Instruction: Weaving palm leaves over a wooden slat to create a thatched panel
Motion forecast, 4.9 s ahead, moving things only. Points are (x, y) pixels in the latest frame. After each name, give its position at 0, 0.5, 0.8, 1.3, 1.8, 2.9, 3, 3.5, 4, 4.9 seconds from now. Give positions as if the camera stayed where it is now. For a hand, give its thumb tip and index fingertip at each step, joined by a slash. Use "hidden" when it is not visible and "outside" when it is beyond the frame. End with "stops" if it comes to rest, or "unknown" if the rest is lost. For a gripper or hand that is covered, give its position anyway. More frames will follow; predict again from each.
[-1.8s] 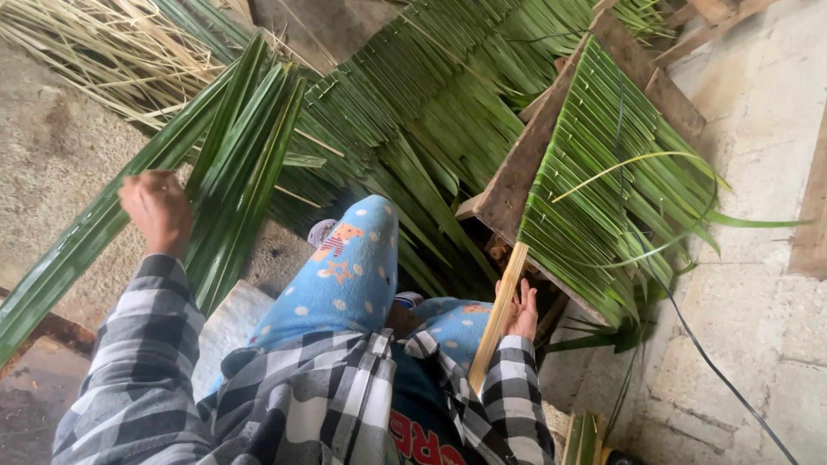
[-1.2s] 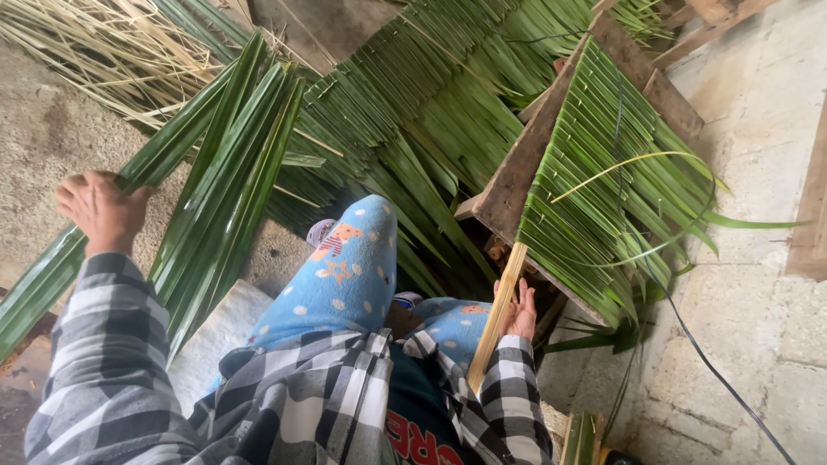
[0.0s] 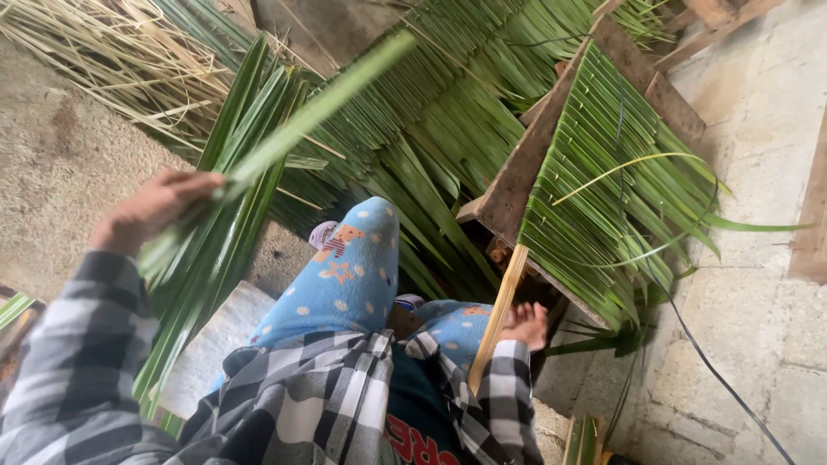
long green palm leaf: (194, 222) (271, 281) (256, 286) (250, 289) (254, 288) (276, 244) (274, 245) (270, 249) (330, 231) (406, 209)
long green palm leaf: hidden hidden (219, 182) (188, 197) (139, 175) (270, 227) (268, 231) (266, 238) (331, 214) (406, 199)
left hand: (216, 189)/(230, 192) (319, 261)/(326, 253) (233, 205)/(214, 182) (170, 176)/(176, 182) (129, 130)/(134, 123) (355, 222)/(371, 186) (358, 221)/(373, 194) (351, 223)/(369, 204) (349, 179)/(365, 143) (492, 257)/(512, 234)
right hand: (541, 307)/(536, 307) (420, 248)/(403, 235) (385, 242)/(379, 226) (386, 249)/(375, 235) (389, 248)/(376, 234) (397, 217)/(401, 203) (396, 220)/(401, 203) (409, 205)/(404, 210) (500, 250)/(481, 244) (545, 261)/(529, 260)

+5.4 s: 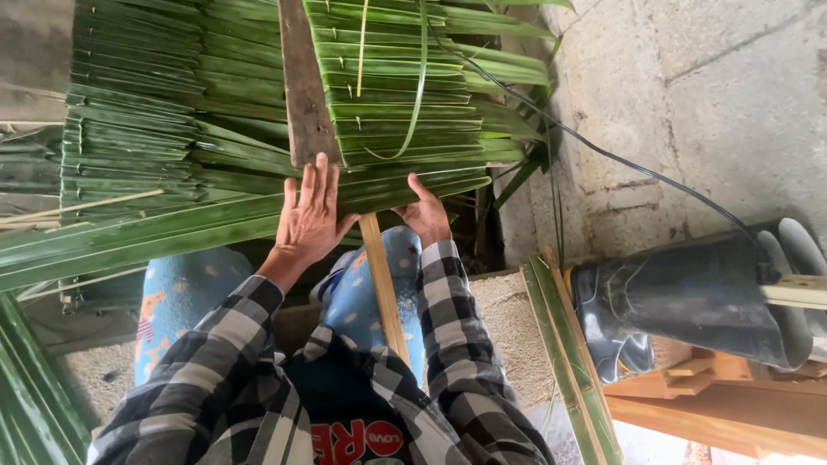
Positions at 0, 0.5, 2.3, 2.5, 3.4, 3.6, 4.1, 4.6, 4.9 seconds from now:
long green palm leaf: (239, 229) (240, 228) (204, 224) (192, 211) (250, 218) (246, 217) (244, 218) (293, 222) (371, 194)
long green palm leaf: (239, 216) (240, 215) (202, 212) (189, 198) (251, 204) (247, 205) (245, 206) (293, 215) (372, 189)
right hand: (412, 174)/(403, 177) (402, 172)/(402, 183) (309, 193)/(337, 190) (314, 185)/(335, 183) (386, 178)/(386, 192) (385, 171)/(384, 186) (389, 169)/(389, 179) (383, 181)/(387, 190) (382, 186)/(385, 195)

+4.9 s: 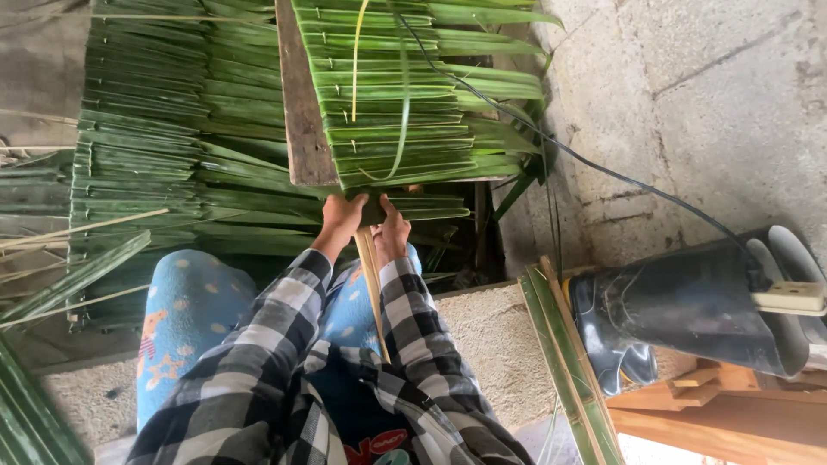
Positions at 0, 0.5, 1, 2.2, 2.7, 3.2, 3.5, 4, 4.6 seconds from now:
long green palm leaf: (375, 208) (404, 206) (403, 207) (408, 210) (406, 204) (403, 199) stops
long green palm leaf: (375, 203) (404, 200) (402, 201) (407, 203) (405, 198) (403, 193) (402, 191) (404, 192) (408, 188)
left hand: (367, 196)/(352, 206) (372, 191)/(359, 197) (374, 194)/(356, 199) (335, 209)/(356, 224) (338, 208)/(360, 222) (339, 203)/(361, 217) (353, 171)/(347, 188) (361, 182)/(350, 189) (362, 176)/(352, 183)
right hand: (385, 199)/(388, 208) (423, 205)/(404, 234) (439, 172)/(434, 194) (438, 188)/(443, 219) (438, 178)/(443, 206) (436, 180)/(443, 204) (432, 172)/(435, 191) (431, 167)/(436, 189) (368, 172)/(365, 189)

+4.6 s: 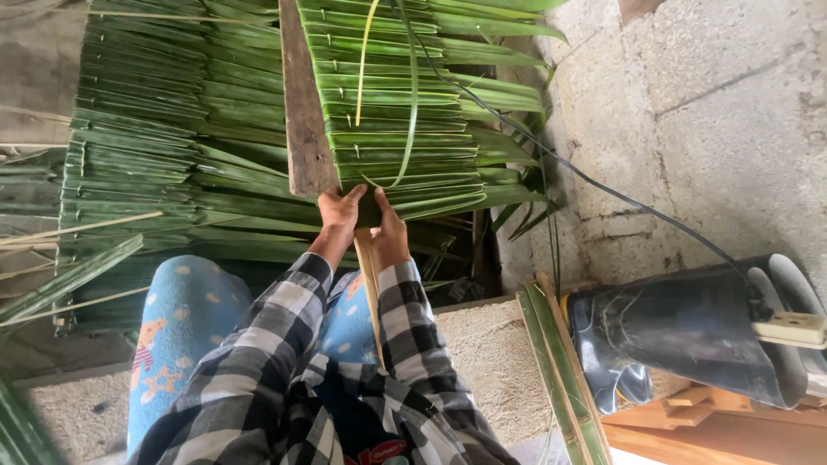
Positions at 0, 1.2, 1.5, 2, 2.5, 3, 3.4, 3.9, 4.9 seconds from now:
thin yellow-green stitching strip: (412, 45) (437, 54) (403, 223) (445, 244) (446, 250) (420, 249) (402, 237) (435, 145) (412, 195)
thatch panel on wooden slat: (394, 106) (398, 111) (398, 106) (398, 108) (398, 108) (397, 109) (398, 111) (412, 110) (401, 116)
left hand: (369, 185)/(358, 192) (355, 130)/(355, 132) (366, 181)/(362, 178) (370, 180)/(371, 171) (369, 182)/(371, 173) (368, 183)/(366, 183) (359, 185)/(354, 182) (365, 230)/(366, 236) (364, 227)/(365, 222)
right hand: (374, 183)/(371, 199) (376, 190)/(382, 199) (377, 187)/(384, 203) (381, 187)/(389, 203) (378, 185)/(382, 201) (379, 190)/(385, 208) (382, 195)/(379, 194) (387, 183)/(394, 189) (378, 184)/(385, 191)

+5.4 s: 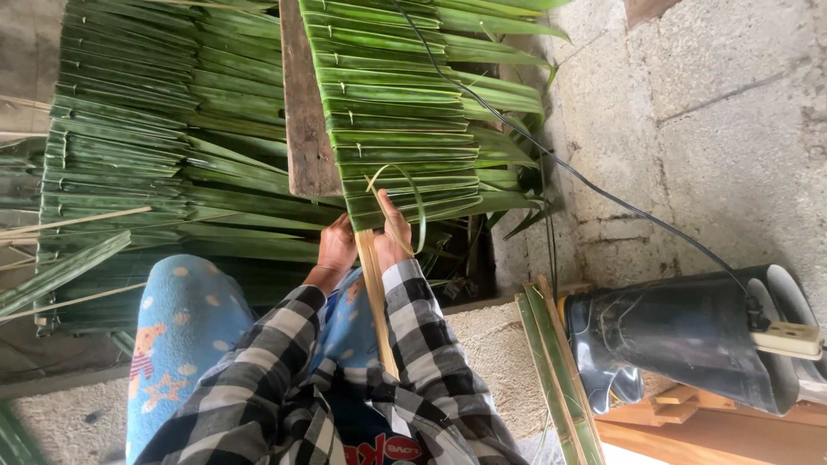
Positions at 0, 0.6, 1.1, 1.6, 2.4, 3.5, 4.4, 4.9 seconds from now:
thin yellow-green stitching strip: (419, 200) (415, 199) (406, 192) (388, 104) (380, 101) (375, 132) (425, 169) (430, 196)
thatch panel on wooden slat: (399, 112) (398, 110) (391, 107) (388, 92) (397, 95) (396, 104) stops
left hand: (367, 226)/(361, 229) (356, 221)/(358, 227) (369, 203)/(365, 206) (389, 111)/(395, 119) (376, 138)/(369, 142) (374, 224)/(377, 220) (406, 279)/(412, 279) (414, 302)/(418, 303)
right hand: (372, 176)/(383, 198) (374, 226)/(376, 190) (380, 200)/(375, 206) (377, 198)/(372, 199) (372, 191)/(383, 208) (376, 195)/(375, 208) (370, 190)/(384, 210) (368, 191)/(385, 210)

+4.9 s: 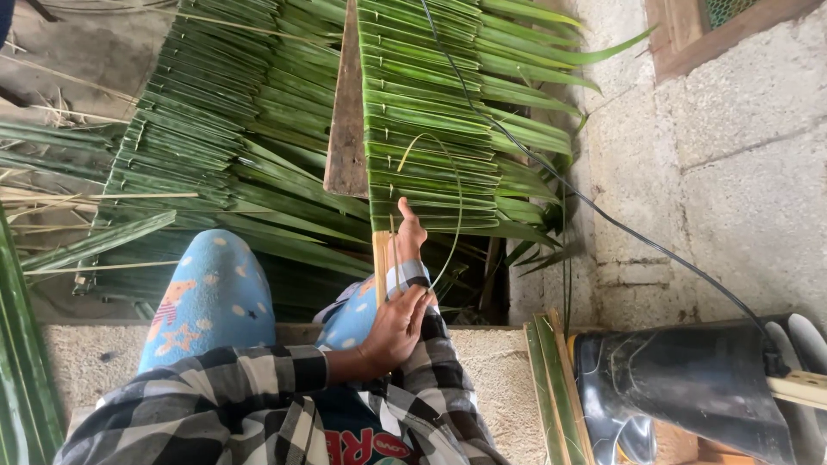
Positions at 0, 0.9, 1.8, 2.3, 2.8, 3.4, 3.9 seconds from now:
thin yellow-green stitching strip: (460, 200) (464, 104) stops
left hand: (432, 300)/(435, 301) (286, 288)/(292, 269) (263, 269)/(299, 283) (43, 291)/(40, 282) outside outside outside
right hand: (399, 196)/(411, 219) (445, 219)/(420, 219) (415, 236)/(409, 229) stops

